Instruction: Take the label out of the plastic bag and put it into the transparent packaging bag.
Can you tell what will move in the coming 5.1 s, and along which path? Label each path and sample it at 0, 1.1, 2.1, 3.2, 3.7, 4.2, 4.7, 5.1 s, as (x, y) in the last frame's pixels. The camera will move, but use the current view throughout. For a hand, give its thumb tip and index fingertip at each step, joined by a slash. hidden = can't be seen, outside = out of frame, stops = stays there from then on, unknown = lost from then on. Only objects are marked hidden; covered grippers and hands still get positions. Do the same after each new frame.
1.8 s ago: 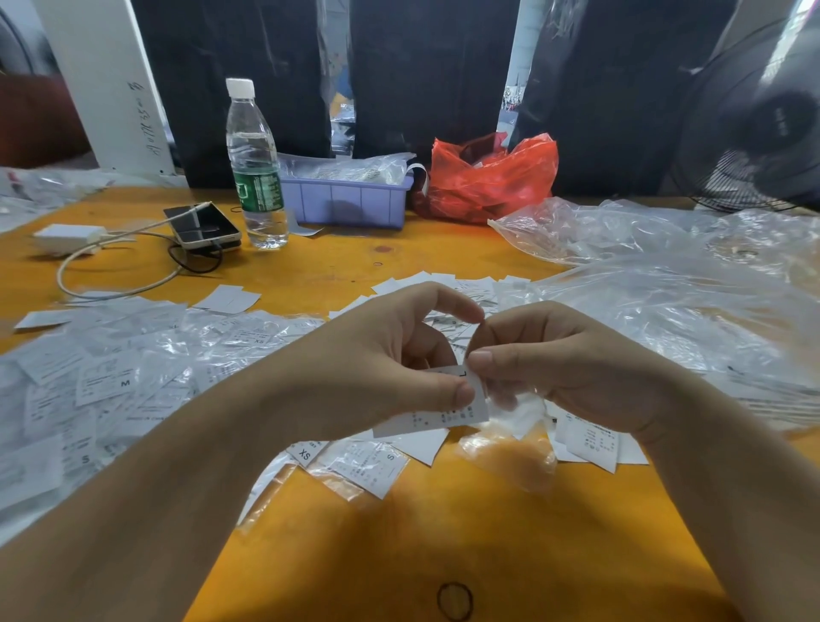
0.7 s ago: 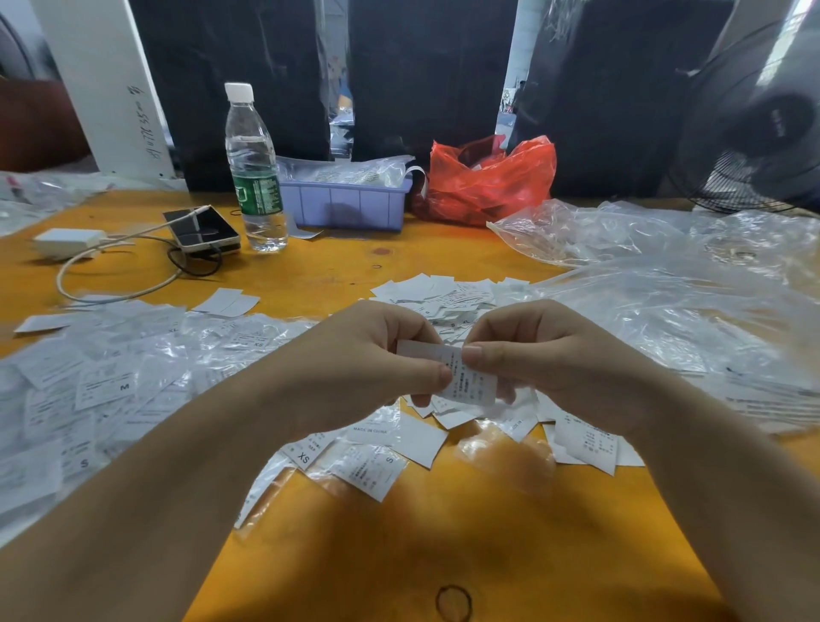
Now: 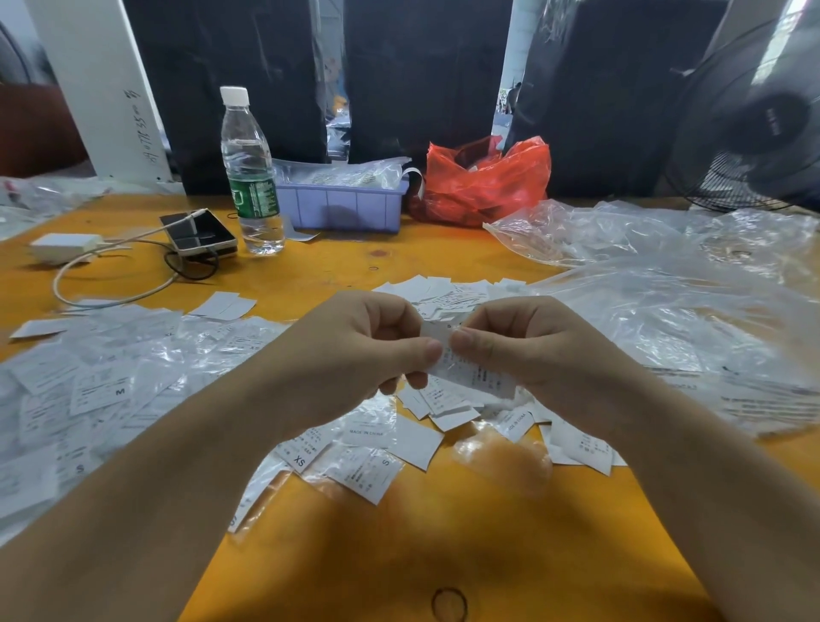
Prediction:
white printed label: (466, 362) (468, 371) (480, 360) (395, 407) hidden hidden hidden hidden
small transparent packaging bag: (471, 365) (472, 374) (477, 360) (393, 404) hidden hidden hidden hidden
white size M label: hidden hidden hidden (452, 385) (452, 385) (452, 385) (453, 392) (437, 364)
small transparent packaging bag: (502, 462) (502, 462) (502, 462) (502, 462) (488, 453) (507, 450) (503, 408) (487, 393)
left hand: (440, 350)/(431, 364) (453, 352)/(443, 363) (446, 336)/(448, 355) (372, 375)/(372, 388) (439, 368)/(434, 349) (461, 380)/(457, 355) (459, 401)/(447, 343) (434, 361)/(457, 332)
right hand: (452, 341)/(451, 365) (446, 364)/(436, 323) (459, 356)/(454, 350) (466, 323)/(468, 340) (483, 448)/(494, 419) (489, 441)/(474, 421) (477, 387)/(489, 390) (463, 383)/(471, 379)

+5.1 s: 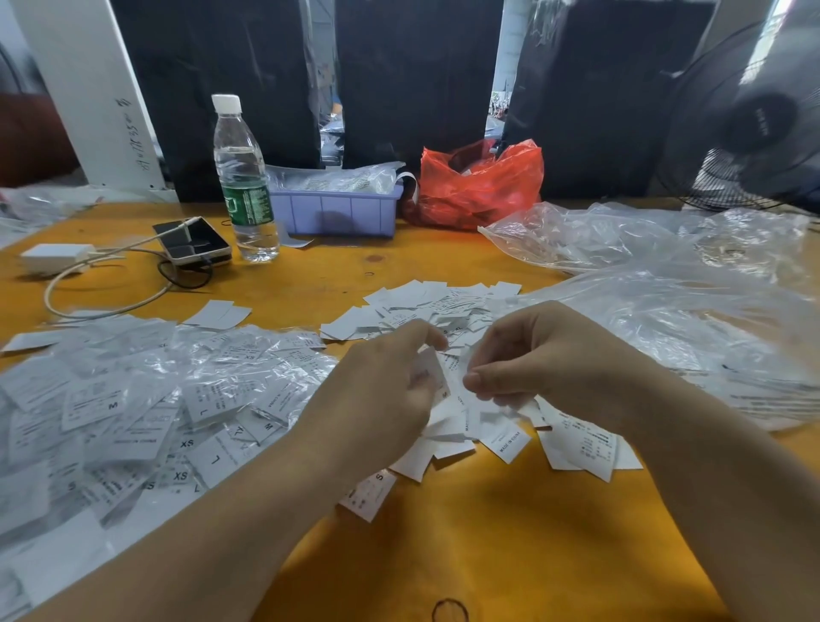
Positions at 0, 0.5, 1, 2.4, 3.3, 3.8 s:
white size M label: (433, 375) (415, 314) (435, 328) (447, 363) (467, 384) (444, 355)
small transparent packaging bag: (484, 400) (474, 403) (479, 412) (480, 412) (469, 399) (449, 383)
left hand: (431, 368)/(454, 338) (420, 301)/(419, 295) (439, 312)/(444, 307) (435, 336)/(437, 333) (450, 354)/(481, 342) (420, 306)/(422, 300)
right hand: (461, 390)/(469, 385) (448, 420)/(455, 405) (450, 434)/(454, 416) (442, 407)/(434, 403) (446, 370)/(441, 382) (447, 365)/(450, 382)

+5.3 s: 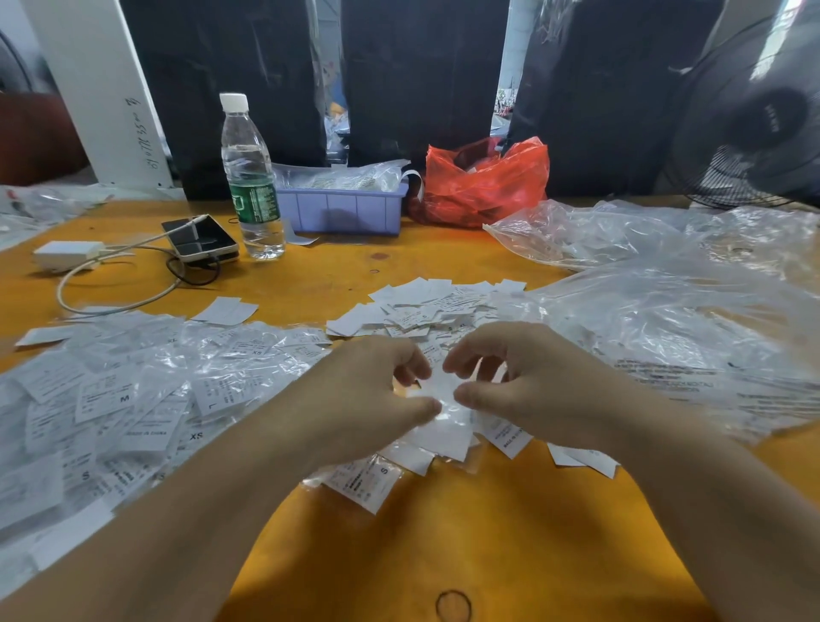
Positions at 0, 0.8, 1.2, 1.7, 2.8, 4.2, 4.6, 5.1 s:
white size M label: (442, 433) (453, 431) (447, 381) (446, 364) hidden hidden hidden hidden
small transparent packaging bag: (445, 430) (453, 429) (451, 384) (449, 368) hidden hidden hidden hidden
large clear plastic bag with printed warning: (673, 344) (673, 344) (673, 344) (673, 344) (712, 318) (720, 344) (706, 342) (719, 333)
left hand: (446, 398)/(437, 375) (470, 438)/(454, 409) (475, 402)/(465, 329) (460, 359)/(453, 352) (495, 420)/(480, 410) (459, 367)/(483, 373) (462, 365)/(489, 374) (456, 308)/(481, 355)
right hand: (451, 386)/(439, 371) (471, 420)/(461, 407) (459, 370)/(472, 350) (453, 359)/(459, 349) (610, 237)/(596, 238) (613, 337)/(613, 325) (636, 307)/(610, 273) (517, 314)/(503, 261)

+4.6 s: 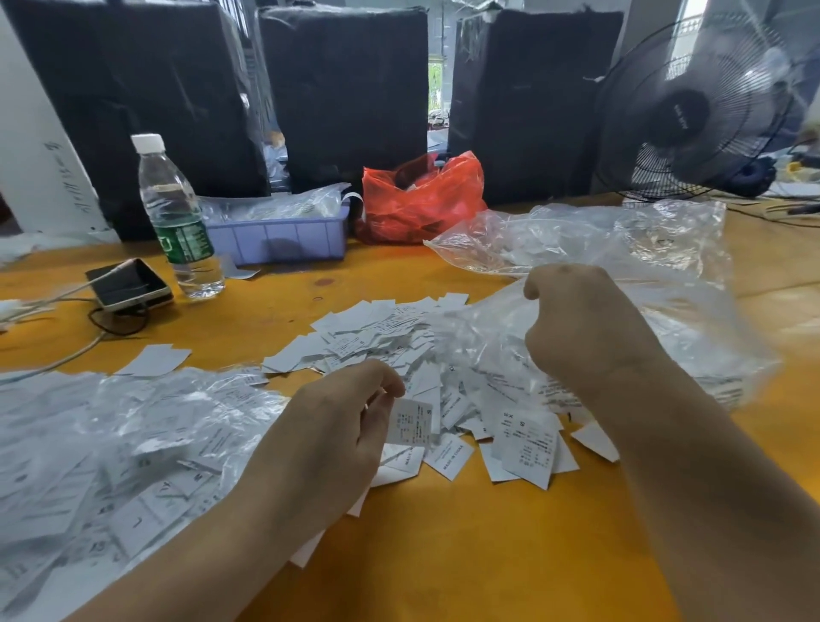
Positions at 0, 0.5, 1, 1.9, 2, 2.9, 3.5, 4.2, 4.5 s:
white size S label: (406, 422) hidden hidden hidden hidden (395, 438) (365, 403) (348, 363) (301, 328)
small transparent packaging bag: hidden (401, 374) (406, 382) (398, 393) (403, 399) (401, 417) (379, 396) (380, 385) (370, 376)
large clear plastic bag with printed warning: (621, 340) (605, 340) (605, 340) (589, 346) (595, 351) stops
left hand: (389, 393)/(413, 400) (361, 340)/(403, 382) (391, 373)/(389, 401) (383, 368)/(379, 397) (391, 377)/(381, 398) (413, 406)/(395, 412) (376, 370)/(363, 385) (341, 368)/(349, 351) (279, 337)/(290, 323)
right hand: (555, 313)/(530, 282) (419, 341)/(404, 289) (400, 349)/(405, 311) (534, 270)/(519, 281) (572, 306)/(550, 306) (387, 409)/(379, 398) (375, 381)/(377, 386) (367, 371)/(380, 377) (379, 363)/(389, 371)

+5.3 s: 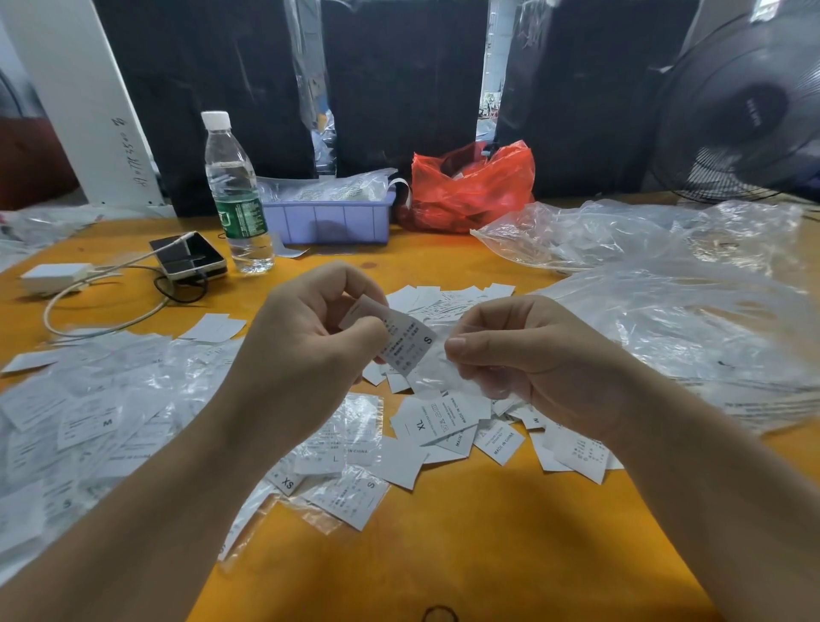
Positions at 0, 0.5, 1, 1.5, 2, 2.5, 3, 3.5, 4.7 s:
white size S label: (389, 335) (400, 340) (412, 344) (422, 328) (455, 359) (458, 370) (460, 374) (449, 378) (419, 411)
small transparent packaging bag: (442, 372) (445, 381) (454, 388) (453, 379) (457, 368) (458, 370) (459, 373) (449, 376) (419, 407)
left hand: (372, 327)/(398, 322) (384, 334)/(404, 332) (405, 340)/(416, 326) (406, 312)/(415, 296) (427, 327)/(434, 327) (440, 339)/(441, 329) (438, 344)/(434, 341) (420, 332)/(426, 346) (410, 368)/(404, 384)
right hand: (446, 358)/(449, 367) (438, 374)/(447, 377) (442, 369)/(440, 381) (440, 355)/(446, 373) (440, 351)/(440, 367) (439, 346)/(439, 366) (433, 345)/(436, 362) (436, 352)/(433, 366) (429, 374)/(435, 387)

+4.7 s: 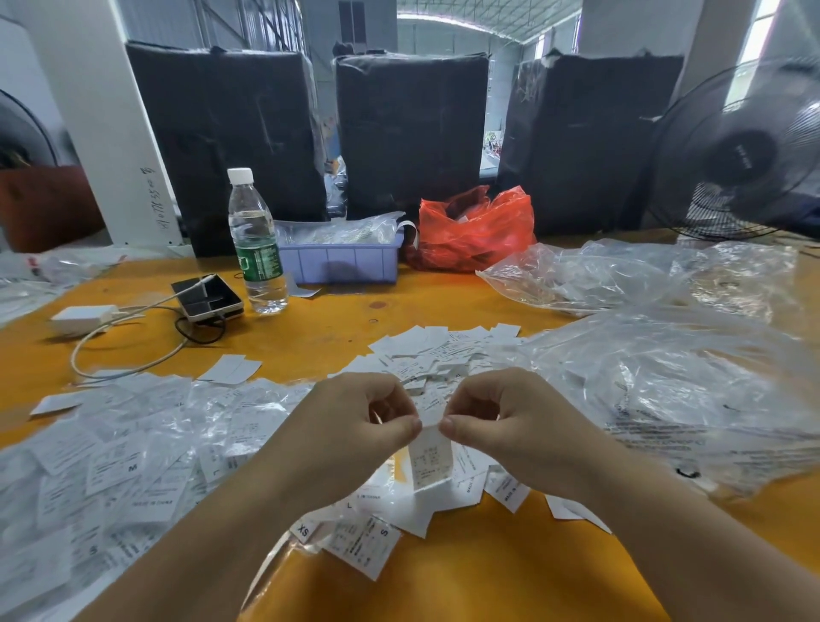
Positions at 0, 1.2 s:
small transparent packaging bag: (430, 454) (373, 466)
left hand: (422, 415)/(416, 431) (377, 451)/(396, 433)

